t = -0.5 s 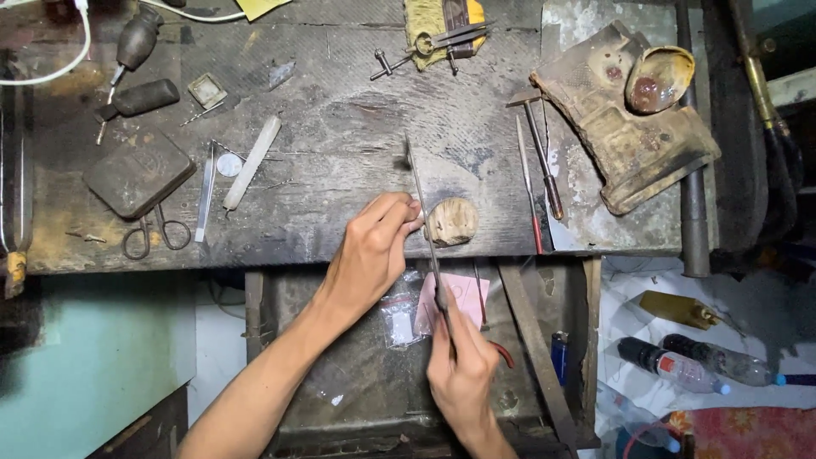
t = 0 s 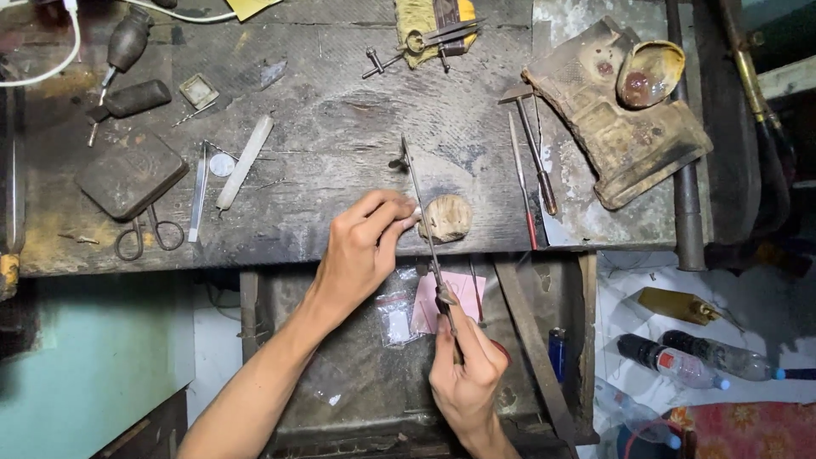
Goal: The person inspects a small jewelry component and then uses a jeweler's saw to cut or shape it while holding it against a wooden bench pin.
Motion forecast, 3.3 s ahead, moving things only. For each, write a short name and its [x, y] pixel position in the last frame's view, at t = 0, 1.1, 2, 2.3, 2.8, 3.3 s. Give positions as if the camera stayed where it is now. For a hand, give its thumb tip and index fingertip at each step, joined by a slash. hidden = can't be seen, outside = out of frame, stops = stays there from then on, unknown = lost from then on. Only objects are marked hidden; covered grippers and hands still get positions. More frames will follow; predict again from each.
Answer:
jeweler's saw: [432, 254] [425, 249] [432, 264] [491, 272] [511, 278] [515, 275]
left hand: [408, 217]/[412, 214] [396, 217]/[403, 222] [396, 216]/[405, 221] [409, 216]/[410, 213] [409, 219]/[408, 200] [410, 221]/[406, 195]
right hand: [443, 322]/[450, 295] [436, 314]/[440, 297] [441, 331]/[445, 302] [463, 333]/[475, 315] [472, 338]/[472, 325] [474, 336]/[477, 323]

